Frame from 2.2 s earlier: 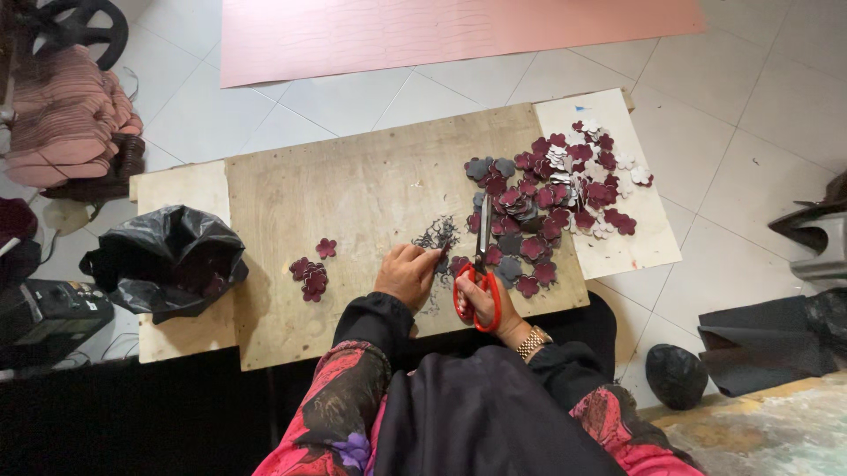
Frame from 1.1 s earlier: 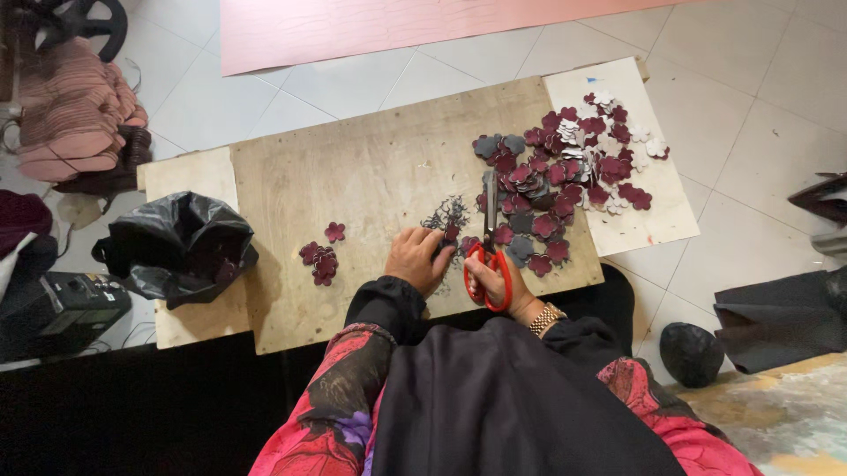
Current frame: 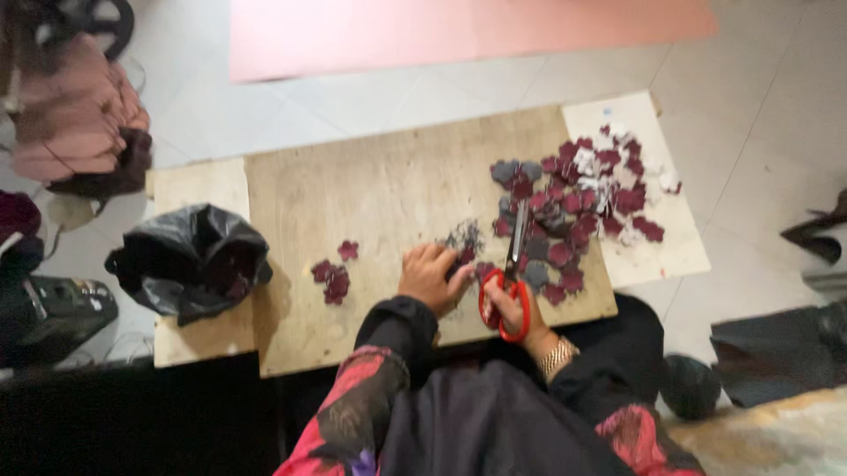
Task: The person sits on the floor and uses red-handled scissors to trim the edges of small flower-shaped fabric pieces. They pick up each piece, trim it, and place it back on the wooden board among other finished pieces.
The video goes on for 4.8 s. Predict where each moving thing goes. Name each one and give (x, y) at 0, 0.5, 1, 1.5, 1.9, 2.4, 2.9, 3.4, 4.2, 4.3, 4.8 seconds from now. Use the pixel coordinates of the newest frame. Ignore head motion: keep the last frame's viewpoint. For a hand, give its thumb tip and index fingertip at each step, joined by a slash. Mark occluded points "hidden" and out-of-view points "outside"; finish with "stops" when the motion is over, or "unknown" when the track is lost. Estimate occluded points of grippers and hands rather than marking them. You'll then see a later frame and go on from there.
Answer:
red-handled scissors: (510, 275) (508, 275) (509, 274) (510, 275) (512, 274) (512, 275) (504, 267) (542, 225) (480, 300) (485, 301) (490, 298)
maroon fabric flower: (466, 255) hidden hidden hidden hidden hidden (443, 227) (456, 245) (455, 252) (459, 252) (466, 254)
left hand: (467, 268)/(457, 253) (459, 274)/(456, 269) (455, 271)/(453, 271) (464, 255)/(463, 248) (434, 248)/(421, 231) (458, 257)/(457, 249) (433, 233)/(434, 229) (443, 251)/(443, 247) (450, 264)/(440, 261) (455, 264)/(446, 263) (461, 263)/(450, 264)
right hand: (487, 280)/(485, 291) (483, 283)/(487, 292) (484, 283)/(486, 292) (483, 279)/(486, 289) (484, 279)/(486, 289) (485, 279)/(487, 290) (478, 274)/(476, 289) (488, 257)/(498, 248) (486, 342)/(456, 301) (491, 340)/(458, 297) (488, 335)/(460, 296)

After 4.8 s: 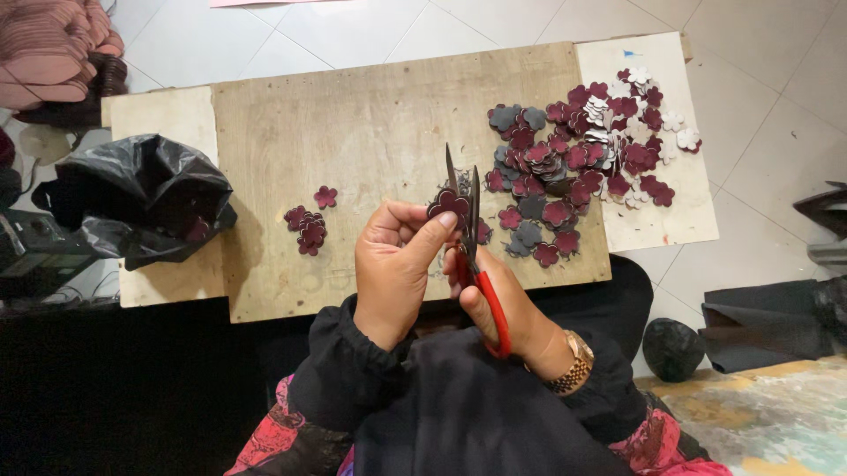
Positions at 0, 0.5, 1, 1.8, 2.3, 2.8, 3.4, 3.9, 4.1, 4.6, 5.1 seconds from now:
red-handled scissors: (472, 258) (466, 260) (459, 265) (458, 267) (469, 264) (476, 264) (472, 265) (464, 265) stops
maroon fabric flower: (449, 208) (438, 209) (429, 214) (435, 225) (445, 229) (456, 240) (458, 242) (452, 240) (454, 236) (455, 236) (444, 233)
left hand: (442, 218)/(430, 218) (434, 219)/(424, 217) (421, 225)/(412, 217) (424, 231)/(415, 227) (439, 236)/(434, 225) (451, 245)/(447, 241) (450, 244)/(447, 249) (443, 243)/(443, 250) (447, 240)/(446, 245) (448, 240)/(448, 242) (435, 233)/(433, 233)
right hand: (465, 299)/(442, 254) (470, 298)/(440, 269) (463, 304)/(452, 294) (469, 306)/(439, 274) (478, 305)/(441, 278) (487, 306)/(444, 271) (479, 307)/(444, 283) (474, 310)/(443, 290) (474, 307)/(445, 289) (474, 304)/(453, 288) (468, 302)/(453, 288)

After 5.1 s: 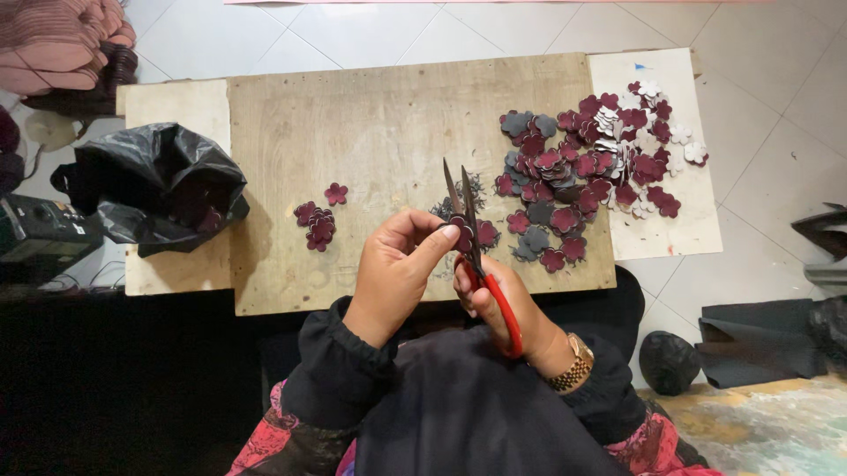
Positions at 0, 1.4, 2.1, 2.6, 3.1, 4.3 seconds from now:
maroon fabric flower: (458, 233) (434, 218) (433, 218) (435, 216) (429, 212) (432, 221)
left hand: (449, 232)/(447, 232) (434, 219)/(429, 212) (435, 220)/(432, 210) (439, 220)/(435, 208) (429, 216)/(419, 194) (430, 224)/(413, 203)
right hand: (481, 300)/(463, 288) (469, 283)/(470, 294) (471, 297)/(459, 290) (472, 286)/(466, 291) (469, 287)/(468, 294) (475, 294)/(472, 301)

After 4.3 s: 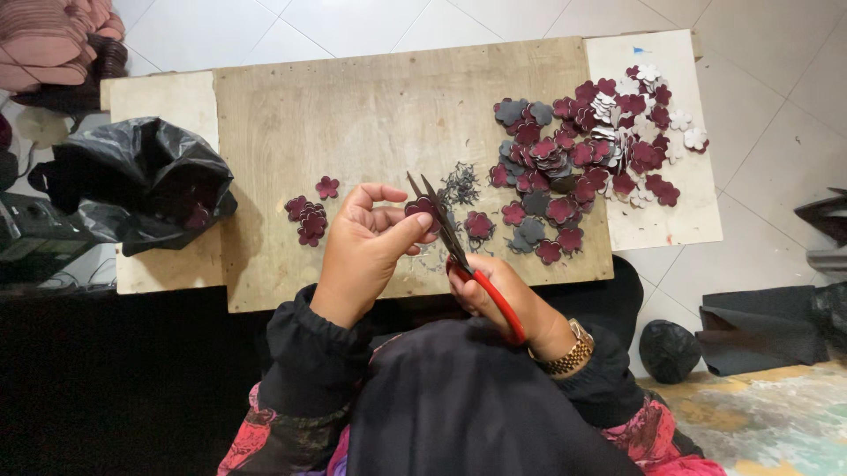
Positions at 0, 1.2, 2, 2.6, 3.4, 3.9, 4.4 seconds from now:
maroon fabric flower: (423, 214) (434, 228) (453, 237) (458, 237) (449, 232) stops
left hand: (420, 218)/(403, 196) (431, 231)/(406, 203) (447, 244)/(438, 236) (453, 239)/(447, 243) (438, 231)/(436, 231) stops
right hand: (467, 289)/(466, 296) (471, 305)/(452, 293) (487, 302)/(445, 281) (484, 292)/(450, 278) (476, 286)/(461, 281) stops

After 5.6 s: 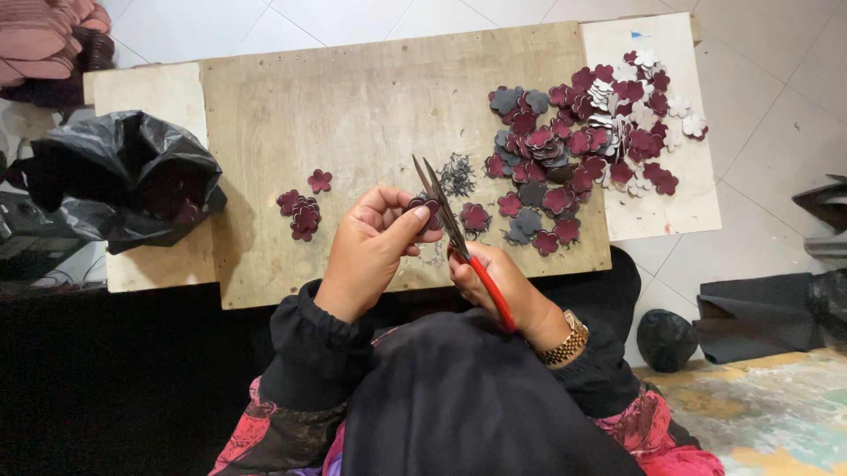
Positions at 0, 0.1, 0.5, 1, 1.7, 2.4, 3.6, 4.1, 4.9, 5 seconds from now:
maroon fabric flower: (425, 212) (424, 211) (416, 208) (431, 208) (435, 207) (423, 211) (424, 217) (423, 214) (445, 225) (448, 227)
left hand: (418, 212)/(415, 209) (418, 210)/(413, 207) (415, 208)/(419, 188) (428, 210)/(423, 201) (427, 209)/(419, 207) (418, 209)/(411, 204) (419, 221)/(399, 180) (411, 215)/(390, 177) (439, 229)/(428, 202) (443, 232)/(436, 207)
right hand: (459, 266)/(460, 277) (457, 265)/(458, 277) (464, 278)/(447, 269) (462, 287)/(436, 255) (463, 277)/(440, 259) (466, 284)/(459, 285) (462, 291)/(453, 282) (464, 285)/(461, 290) (472, 292)/(441, 271) (477, 292)/(442, 268)

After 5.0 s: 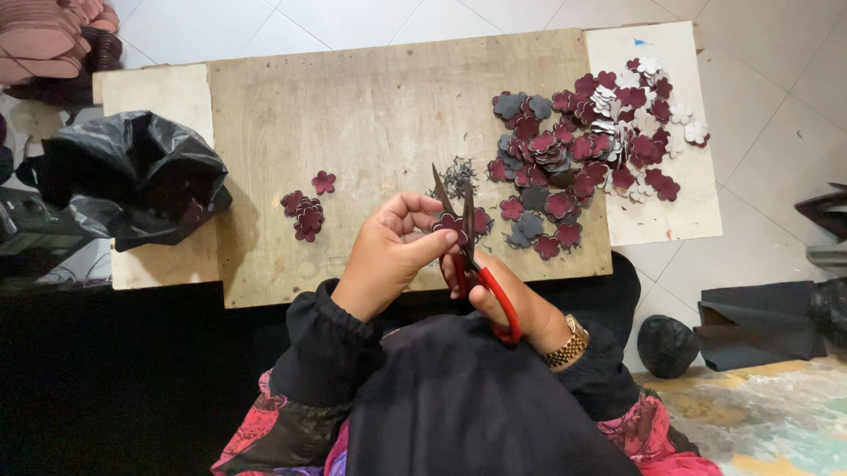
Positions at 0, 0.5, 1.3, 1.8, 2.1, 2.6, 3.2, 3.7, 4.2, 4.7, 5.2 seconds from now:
maroon fabric flower: (450, 230) (457, 234) (456, 239) (462, 229) (463, 226) (456, 228) (456, 225) (447, 224) (438, 216) (430, 214) (427, 208)
left hand: (445, 235)/(438, 210) (450, 233)/(444, 236) (451, 234)/(445, 238) (453, 228)/(453, 232) (456, 225)/(454, 228) (447, 223)/(447, 222) (447, 222)/(449, 217) (438, 217)/(441, 211) (435, 219)/(426, 198) (432, 216)/(426, 203) (424, 207)/(422, 195)
right hand: (478, 295)/(443, 271) (479, 294)/(447, 272) (482, 296)/(442, 271) (484, 288)/(454, 276) (485, 287)/(456, 274) (481, 284)/(460, 274) (479, 286)/(457, 274) (477, 284)/(464, 279) (475, 281)/(468, 283) (467, 270)/(465, 280) (463, 271)/(463, 282)

